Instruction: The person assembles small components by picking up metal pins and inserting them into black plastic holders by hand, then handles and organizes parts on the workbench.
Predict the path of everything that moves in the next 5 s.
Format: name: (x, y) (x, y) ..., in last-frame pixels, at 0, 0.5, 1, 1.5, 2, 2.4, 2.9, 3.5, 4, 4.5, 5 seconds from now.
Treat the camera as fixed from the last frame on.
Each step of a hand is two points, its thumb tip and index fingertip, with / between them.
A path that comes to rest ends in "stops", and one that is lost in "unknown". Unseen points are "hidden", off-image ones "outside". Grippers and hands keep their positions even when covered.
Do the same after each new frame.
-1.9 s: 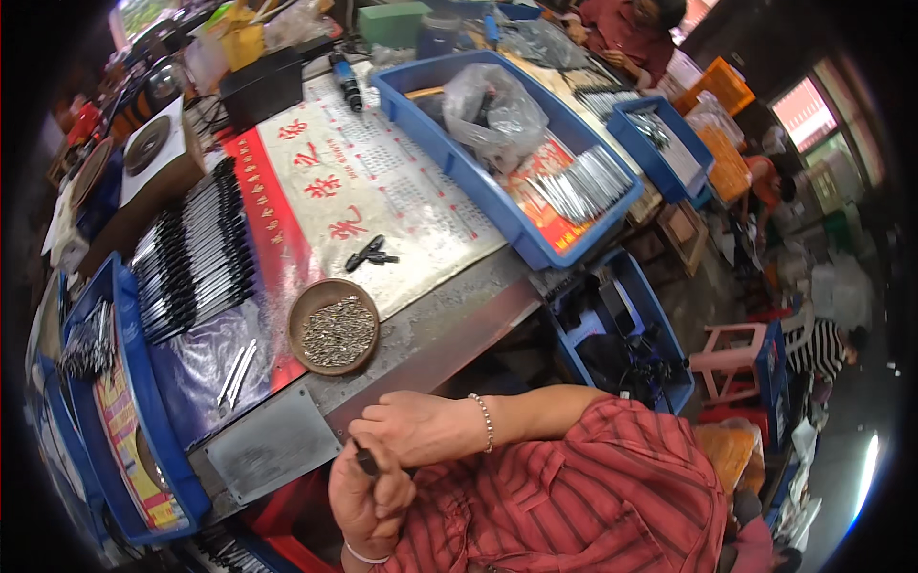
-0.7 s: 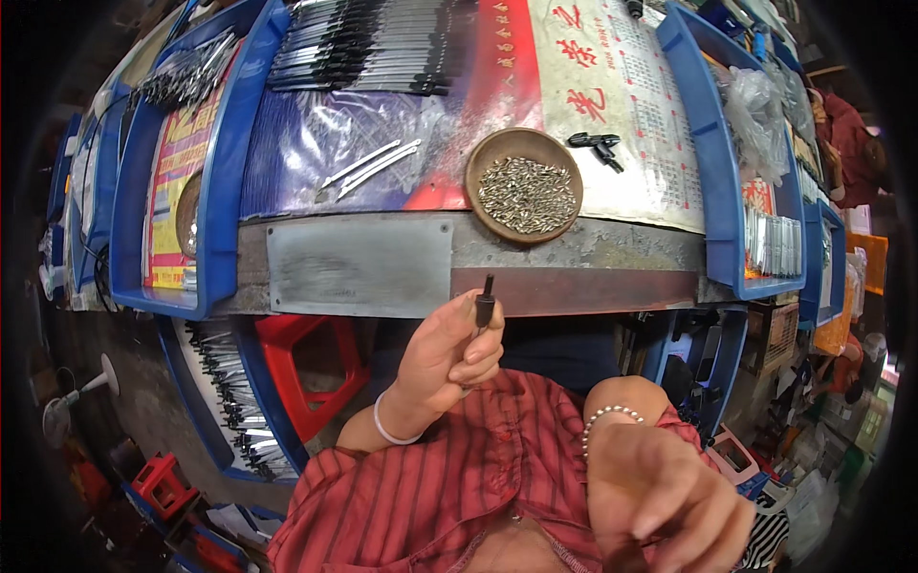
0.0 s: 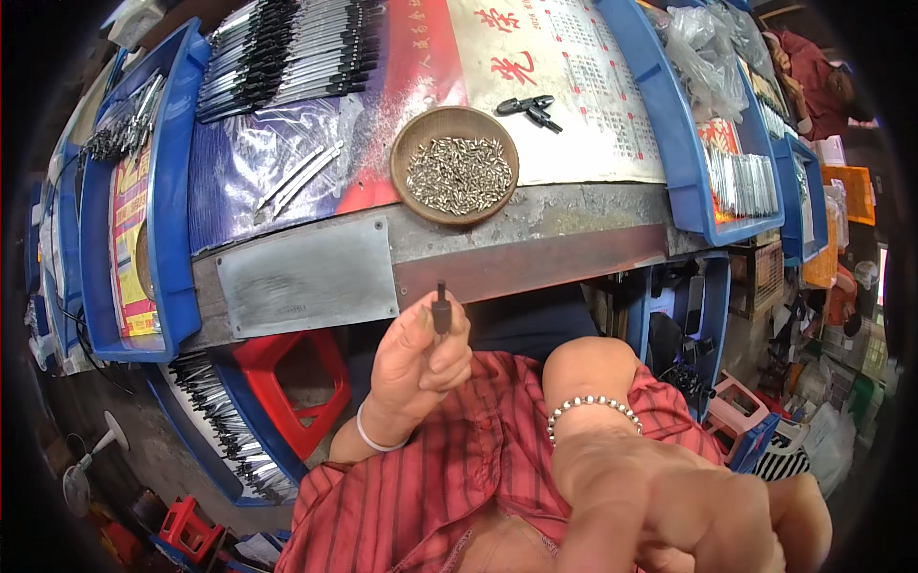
clear pen with black cap: (442, 318) (461, 324) (460, 330) (458, 335) (472, 334) (445, 323) (472, 334) (436, 336) (415, 336) (435, 345) (449, 341)
left hand: (413, 307)/(452, 323) (433, 314)/(474, 332) unknown

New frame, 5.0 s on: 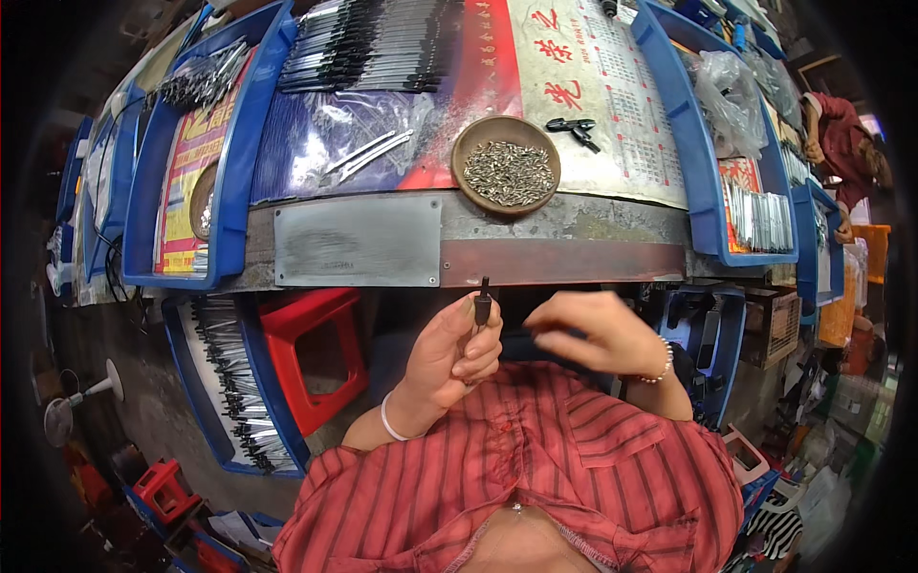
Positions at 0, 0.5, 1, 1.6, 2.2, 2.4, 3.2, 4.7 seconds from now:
clear pen with black cap: (482, 312) (475, 299) (480, 298) (476, 293) (483, 287) (487, 286) (499, 270) (502, 259)
left hand: (462, 299)/(494, 317) (456, 289)/(485, 307) (463, 286)/(487, 306) (459, 283)/(485, 302) (466, 278)/(493, 293) (468, 276)/(497, 293) (477, 263)/(506, 272) (488, 265)/(496, 264)
right hand: (547, 342)/(541, 324) (538, 184)/(537, 172) (529, 175)/(525, 171) (536, 171)/(533, 151) (524, 149)/(524, 143) (523, 144)/(520, 138) (521, 273)/(521, 260) (506, 263)/(522, 259)

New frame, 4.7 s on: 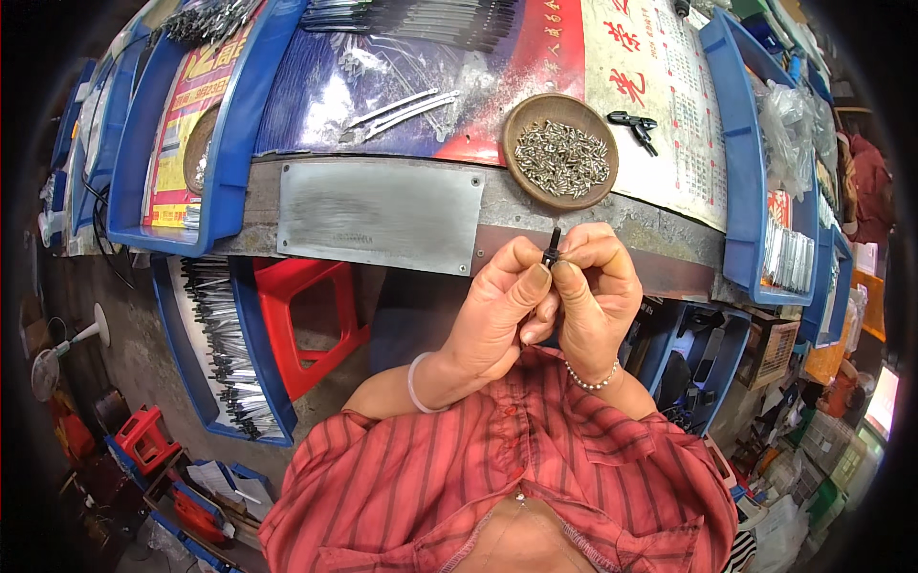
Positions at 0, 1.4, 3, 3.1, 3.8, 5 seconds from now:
clear pen with black cap: (549, 261) (570, 272) (538, 261) (539, 259) (550, 259) (558, 260)
left hand: (534, 265)/(541, 264) (557, 277)/(578, 275) (513, 245)/(554, 265) (516, 244)/(557, 261) (531, 245)/(556, 264) (544, 257)/(567, 264)
right hand: (553, 266)/(570, 264) (570, 280)/(570, 258) (604, 143)/(602, 139) (610, 164)/(597, 149) (574, 264)/(575, 257) (567, 264)/(558, 246)

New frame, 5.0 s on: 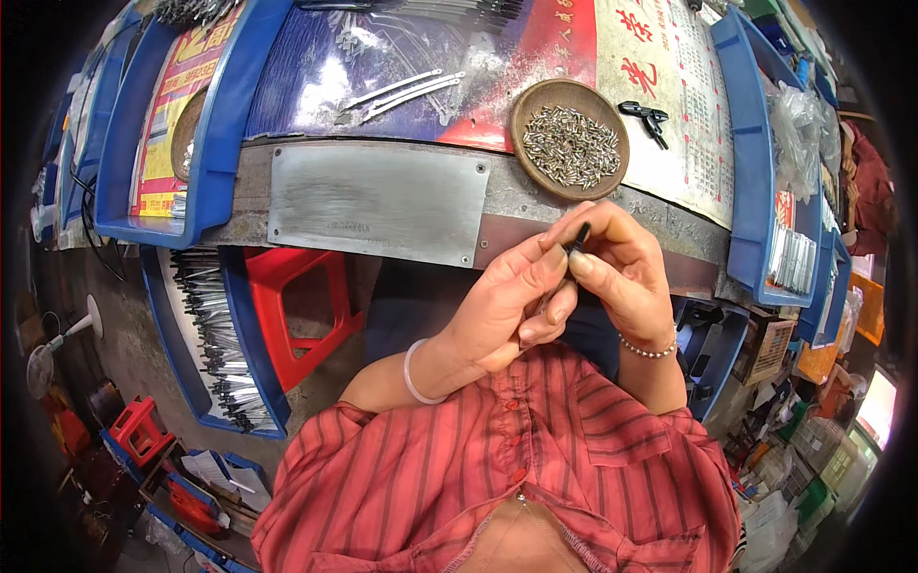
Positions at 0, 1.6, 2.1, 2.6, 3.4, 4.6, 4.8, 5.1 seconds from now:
clear pen with black cap: (569, 255) outside outside outside stops
right hand: (578, 259)/(568, 239) outside outside outside (494, 313)/(488, 286) (466, 383)/(457, 372) (482, 373)/(474, 357) (559, 281)/(556, 273)

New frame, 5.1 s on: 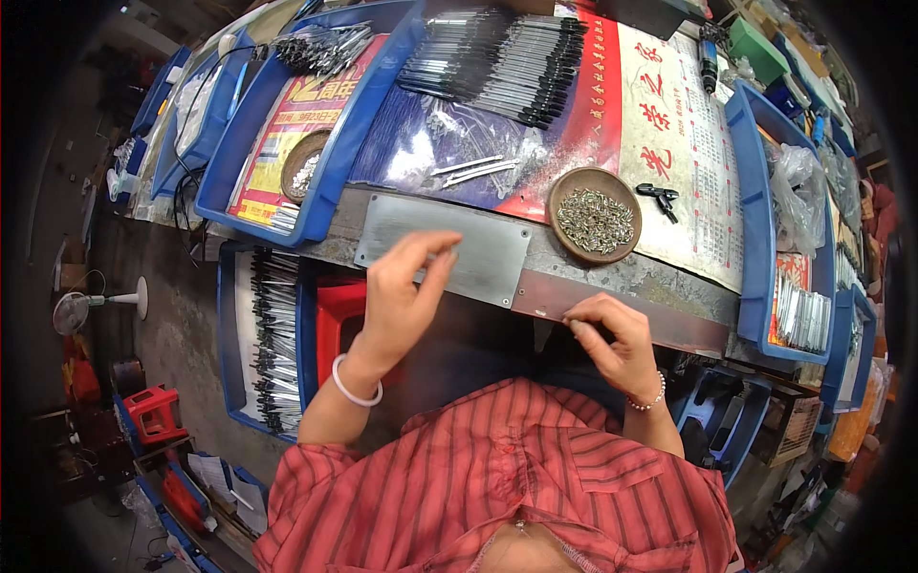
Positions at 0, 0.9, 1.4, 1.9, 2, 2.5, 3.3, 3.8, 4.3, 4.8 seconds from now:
clear pen barrel: (468, 165) (468, 165) (468, 165) (468, 165) (468, 165) (481, 164) (484, 293) (529, 362) (533, 371) (534, 370)
left hand: (448, 257)/(456, 240) (482, 188)/(495, 166) (520, 359)/(529, 350) (483, 198)/(492, 180) (488, 179)/(495, 164) (486, 171)/(493, 156) (484, 300)/(489, 287) (529, 370)/(536, 362) (533, 378)/(539, 372) (537, 376)/(543, 371)
right hand: (578, 326)/(576, 319) (583, 323)/(586, 320) (585, 321)/(586, 318) (591, 316)/(592, 315) (591, 316)/(592, 314) (586, 324)/(590, 319) (660, 198)/(662, 173) (683, 228)/(694, 198) (658, 203)/(660, 175) (674, 205)/(679, 182)

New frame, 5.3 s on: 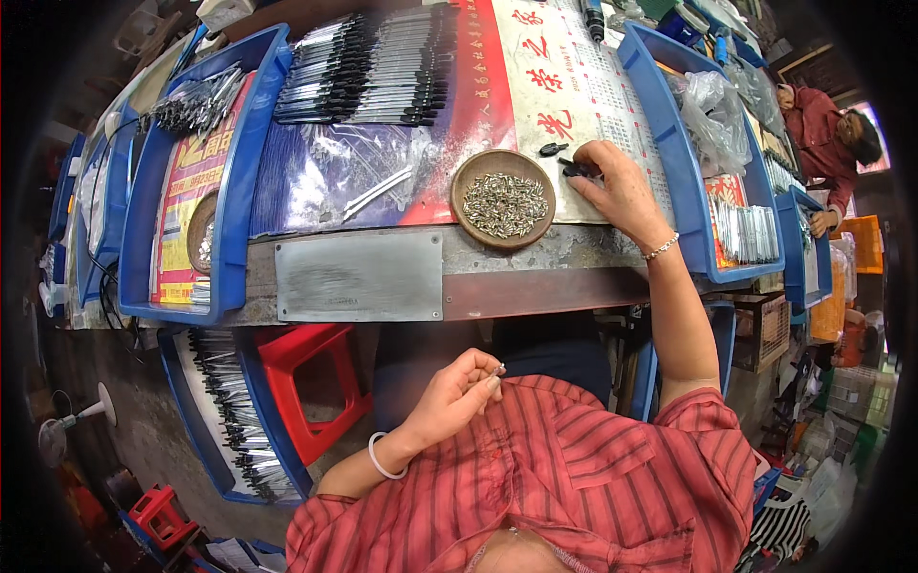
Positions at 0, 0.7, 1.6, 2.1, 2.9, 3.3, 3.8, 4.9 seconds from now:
clear pen barrel: (493, 374) (492, 371) (492, 368) (489, 368) (483, 381) (465, 376) (427, 338) (480, 345)
black pen cap: (575, 173) (572, 171) (574, 176) (572, 176) (560, 163) stops
left hand: (496, 380)/(501, 374) (495, 377)/(499, 372) (496, 372)/(499, 369) (495, 372)/(497, 369) (494, 383)/(494, 379) (472, 385)/(471, 368) (428, 347)/(408, 336) (490, 350)/(505, 352)
right hand: (582, 181)/(583, 162) (587, 166)/(586, 146) (589, 185)/(590, 171) (583, 182)/(581, 171) (497, 351)/(479, 364) (455, 391)/(449, 366) (461, 368)/(460, 366) (727, 211)/(728, 206)

